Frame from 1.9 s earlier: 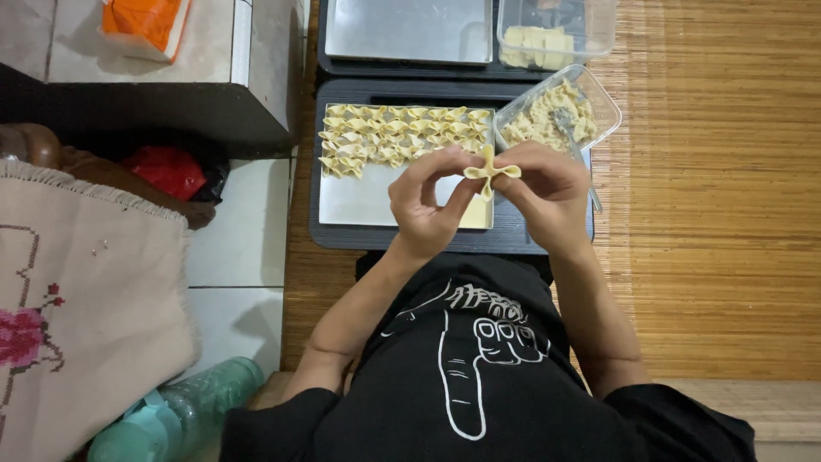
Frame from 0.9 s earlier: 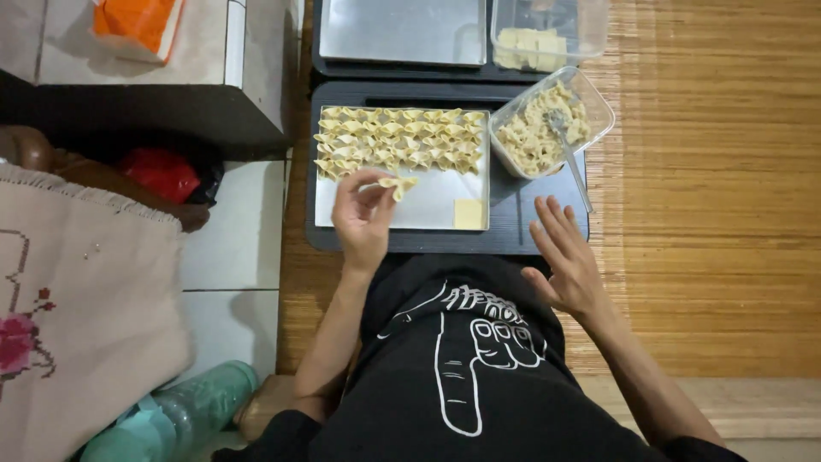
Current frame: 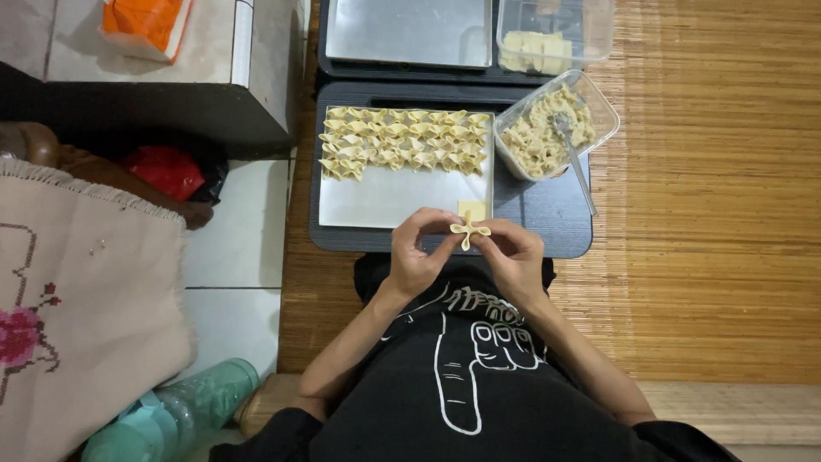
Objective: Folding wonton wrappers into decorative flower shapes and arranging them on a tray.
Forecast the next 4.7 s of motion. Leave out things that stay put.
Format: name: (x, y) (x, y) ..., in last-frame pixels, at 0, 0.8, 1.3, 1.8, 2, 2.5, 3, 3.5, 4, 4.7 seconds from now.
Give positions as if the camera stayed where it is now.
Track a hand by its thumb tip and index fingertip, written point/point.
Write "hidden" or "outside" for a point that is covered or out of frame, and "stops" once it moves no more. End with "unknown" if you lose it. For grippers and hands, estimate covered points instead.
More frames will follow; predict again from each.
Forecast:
flower-shaped folded wonton: (470, 230) (461, 219) (467, 215) (465, 227) (468, 227) (466, 221) (463, 221) (459, 219) (460, 217) (463, 214)
left hand: (468, 232)/(456, 218) (459, 220)/(444, 211) (463, 228)/(446, 212) (461, 229)/(450, 212) (465, 231)/(453, 213) (462, 224)/(451, 209) (462, 225)/(449, 211) (459, 224)/(445, 208) (457, 222)/(438, 201) (458, 224)/(449, 209)
right hand: (468, 237)/(473, 231) (458, 238)/(473, 212) (468, 229)/(474, 222) (466, 235)/(471, 225) (469, 232)/(471, 222) (468, 224)/(469, 215) stops

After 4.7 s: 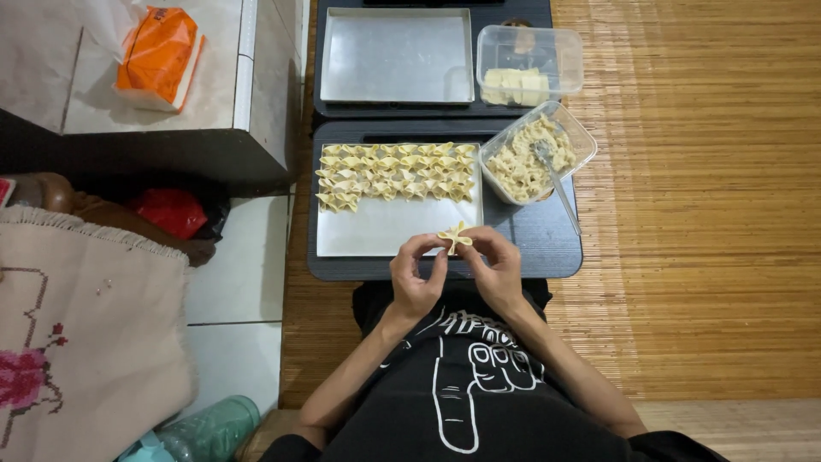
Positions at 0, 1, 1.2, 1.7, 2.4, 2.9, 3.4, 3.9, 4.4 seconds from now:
flower-shaped folded wonton: (454, 239) (418, 237) (401, 212) (369, 200) (364, 199) (362, 198) (371, 206) stops
left hand: (448, 249)/(438, 236) (418, 239)/(396, 223) (377, 226)/(360, 213) (350, 220)/(347, 213) (354, 222)/(354, 212) (355, 222)/(354, 211) (353, 223)/(353, 211) (442, 242)/(450, 231) (468, 250)/(474, 221)
right hand: (454, 245)/(457, 238) (425, 241)/(425, 226) (408, 218)/(409, 205) (376, 202)/(371, 192) (374, 202)/(368, 193) (373, 203)/(365, 190) (419, 215)/(414, 195) (608, 206)/(626, 182) (574, 227)/(575, 192)

